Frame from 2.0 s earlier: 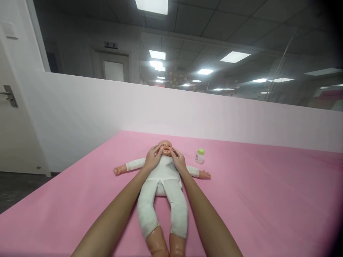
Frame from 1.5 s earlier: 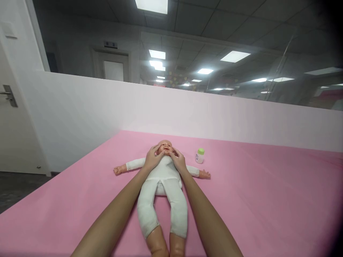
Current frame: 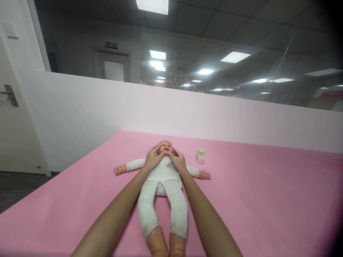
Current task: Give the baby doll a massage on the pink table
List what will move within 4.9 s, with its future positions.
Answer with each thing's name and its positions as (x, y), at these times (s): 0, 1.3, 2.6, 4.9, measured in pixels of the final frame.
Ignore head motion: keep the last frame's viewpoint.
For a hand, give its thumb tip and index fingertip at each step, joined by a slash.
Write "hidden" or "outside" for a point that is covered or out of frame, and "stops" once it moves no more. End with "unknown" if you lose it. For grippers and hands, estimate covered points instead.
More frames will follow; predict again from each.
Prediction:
left hand: (164, 151)/(163, 144) (161, 149)/(163, 144) (162, 148)/(163, 144) (163, 130)/(178, 124)
right hand: (170, 153)/(172, 147) (171, 152)/(172, 147) (176, 161)/(172, 159) (161, 136)/(162, 121)

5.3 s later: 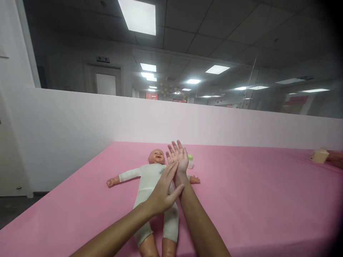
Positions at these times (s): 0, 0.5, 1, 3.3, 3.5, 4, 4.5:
left hand: (182, 185)/(179, 162) (185, 197)/(184, 171) (187, 205)/(186, 173) (188, 216)/(195, 200) (188, 215)/(196, 200) (190, 216)/(195, 202) (189, 214)/(194, 204)
right hand: (173, 144)/(172, 140) (180, 150)/(178, 148) unknown

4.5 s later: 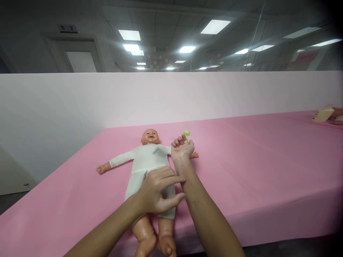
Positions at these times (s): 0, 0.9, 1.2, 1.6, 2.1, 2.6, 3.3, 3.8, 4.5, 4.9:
left hand: (183, 194)/(188, 182) (180, 192)/(189, 180) (186, 201)/(190, 190) (155, 153)/(159, 149) (147, 157)/(147, 152) (149, 161)/(147, 154) (148, 159)/(148, 154) (149, 160)/(148, 153) (149, 160)/(148, 150) (149, 160)/(149, 149)
right hand: (189, 139)/(185, 137) (190, 138)/(184, 137) (190, 138)/(184, 137) (175, 135)/(173, 138) (150, 158)/(150, 151) (150, 162)/(152, 150) (151, 160)/(151, 153) (151, 161)/(152, 151) (150, 160)/(151, 150) (155, 161)/(150, 150)

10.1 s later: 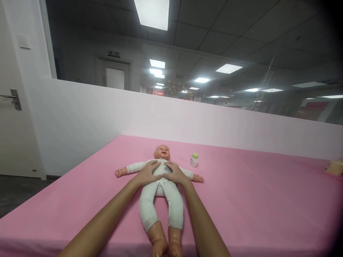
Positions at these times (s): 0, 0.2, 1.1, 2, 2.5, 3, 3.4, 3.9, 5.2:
left hand: (162, 175)/(162, 164) (162, 175)/(162, 167) (159, 174)/(163, 168) (160, 175)/(163, 169) (162, 175)/(163, 166) (161, 174)/(163, 167) (161, 172)/(164, 166) (160, 171)/(162, 167) (164, 164)/(163, 164)
right hand: (163, 175)/(163, 164) (163, 174)/(163, 166) (164, 173)/(163, 167) (165, 175)/(164, 165) (164, 175)/(164, 164) (165, 173)/(163, 166) (166, 172)/(163, 169) (165, 169)/(164, 167) (164, 163)/(165, 166)

